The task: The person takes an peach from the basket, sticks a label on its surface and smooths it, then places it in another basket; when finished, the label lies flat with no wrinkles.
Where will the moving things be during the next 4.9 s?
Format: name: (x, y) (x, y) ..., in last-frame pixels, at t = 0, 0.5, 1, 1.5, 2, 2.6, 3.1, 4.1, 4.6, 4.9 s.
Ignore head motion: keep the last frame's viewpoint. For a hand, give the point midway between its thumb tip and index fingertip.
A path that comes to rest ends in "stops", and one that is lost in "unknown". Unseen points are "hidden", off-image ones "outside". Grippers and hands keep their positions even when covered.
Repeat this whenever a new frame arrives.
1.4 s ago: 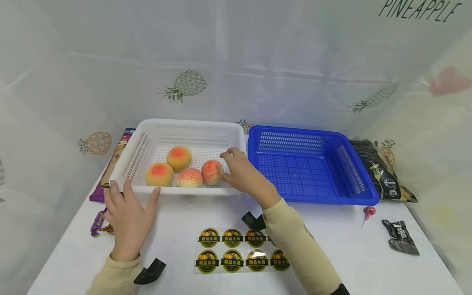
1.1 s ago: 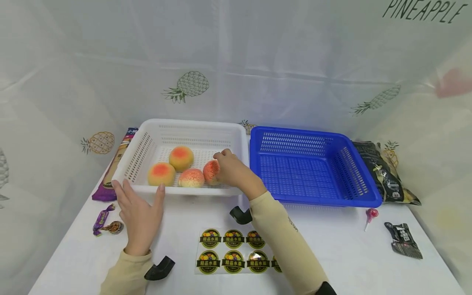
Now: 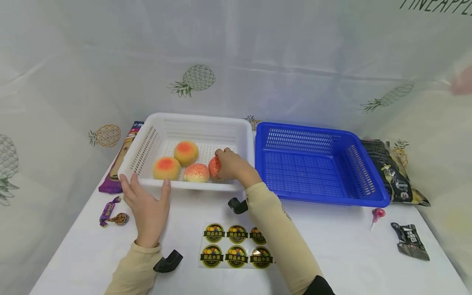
speckled pink and cream peach: (215, 167) (222, 162) (268, 176) (313, 222) (321, 232) (321, 233) (320, 234) stops
sheet of round black and gold stickers: (247, 245) (247, 245) (247, 245) (247, 245) (247, 245) (247, 245) (247, 245) (253, 241) (248, 236) (249, 234)
round black and gold label: (214, 233) (214, 233) (214, 233) (214, 233) (214, 233) (214, 233) (214, 233) (219, 227) (227, 219) (226, 217)
round black and gold label: (237, 234) (237, 234) (237, 234) (237, 234) (237, 234) (237, 234) (237, 234) (244, 229) stops
left hand: (147, 179) (149, 180) (150, 179) (151, 180) (152, 179) (152, 179) (175, 208) (214, 236) (225, 228) (226, 228)
right hand: (213, 166) (222, 160) (266, 180) (312, 226) (323, 234) (323, 236) (323, 235) (265, 234) (228, 228) (229, 225)

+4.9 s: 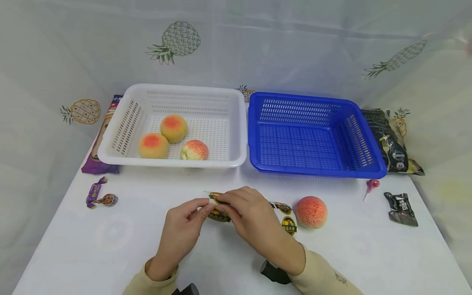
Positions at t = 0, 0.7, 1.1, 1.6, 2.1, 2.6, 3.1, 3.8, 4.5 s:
speckled pink and cream peach: (311, 212) (311, 212) (311, 212) (315, 212) (317, 212) (307, 211) (267, 208) (260, 201) (257, 198)
sheet of round black and gold stickers: (240, 215) (247, 221) (245, 221) (245, 223) (253, 223) stops
round black and gold label: (217, 197) (225, 193) (238, 187) (265, 186) (297, 178) (318, 178) (290, 186) (263, 190) (254, 186)
left hand: (215, 209) (209, 213) (201, 214) (222, 206) (320, 217) (308, 209) (262, 199) (257, 188) (253, 184)
right hand: (217, 207) (232, 194) (247, 186) (277, 186) (317, 182) (342, 182) (309, 192) (274, 203) (260, 205)

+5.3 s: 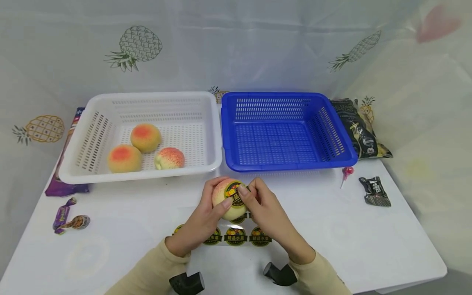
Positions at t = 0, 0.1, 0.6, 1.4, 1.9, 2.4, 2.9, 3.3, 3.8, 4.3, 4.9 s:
speckled pink and cream peach: (229, 199) (230, 199) (229, 200) (229, 197) (232, 186) (259, 126) (258, 139) (256, 138) (257, 138) (255, 142) (252, 147)
round black and gold label: (235, 193) (235, 194) (232, 197) (232, 190) (244, 181) (269, 118) (266, 133) (263, 133) hidden hidden hidden
left hand: (230, 191) (230, 191) (228, 185) (222, 183) (236, 177) (265, 119) (264, 133) (260, 134) (259, 133) (265, 127) (259, 127)
right hand: (246, 196) (247, 196) (246, 197) (262, 190) (342, 142) (337, 144) (335, 145) stops

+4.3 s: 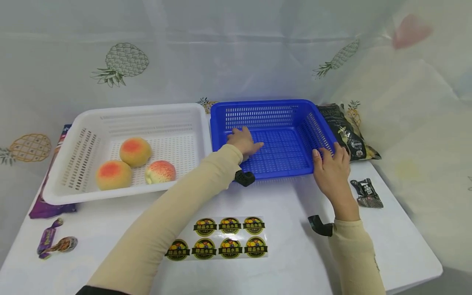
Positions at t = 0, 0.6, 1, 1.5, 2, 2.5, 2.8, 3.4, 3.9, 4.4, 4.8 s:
speckled pink and cream peach: (160, 173) (160, 173) (160, 173) (160, 173) (160, 173) (160, 173) (156, 173) (151, 171) (160, 159) (256, 194) (281, 205)
left hand: (254, 134) (249, 135) (244, 135) (66, 181) (57, 191) (69, 193) (72, 193) stops

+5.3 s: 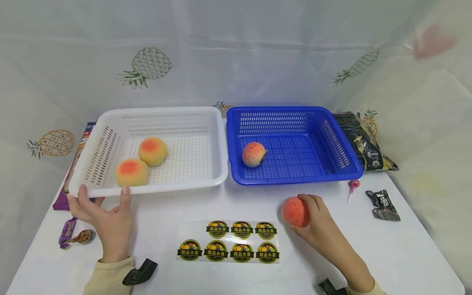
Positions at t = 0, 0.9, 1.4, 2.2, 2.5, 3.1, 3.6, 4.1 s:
round black and gold label: (217, 229) (217, 229) (217, 229) (223, 233) (224, 227) (228, 227) (231, 222) (229, 220)
left hand: (100, 189) (99, 189) (104, 202) (192, 226) (198, 223) (211, 222) (220, 226) (222, 227)
right hand: (299, 215) (296, 219) (297, 217) (268, 220) (243, 230) (226, 233) (226, 226) (228, 225)

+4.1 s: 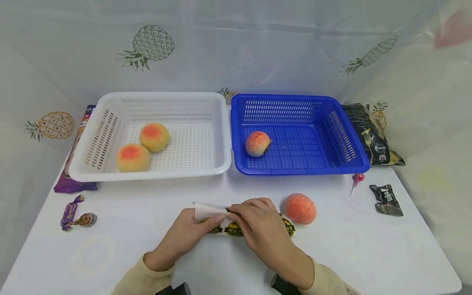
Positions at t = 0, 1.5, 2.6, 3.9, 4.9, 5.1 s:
speckled pink and cream peach: (300, 209) (300, 209) (301, 209) (247, 217) (245, 213) (247, 206)
sheet of round black and gold stickers: (234, 225) (229, 222) (196, 218) stops
round black and gold label: (231, 211) (244, 198) (294, 190) (255, 201) (252, 201) (248, 198)
left hand: (224, 218) (203, 219) (302, 217) (248, 214) stops
right hand: (230, 217) (254, 196) (313, 187) (264, 217) (259, 227) (265, 202)

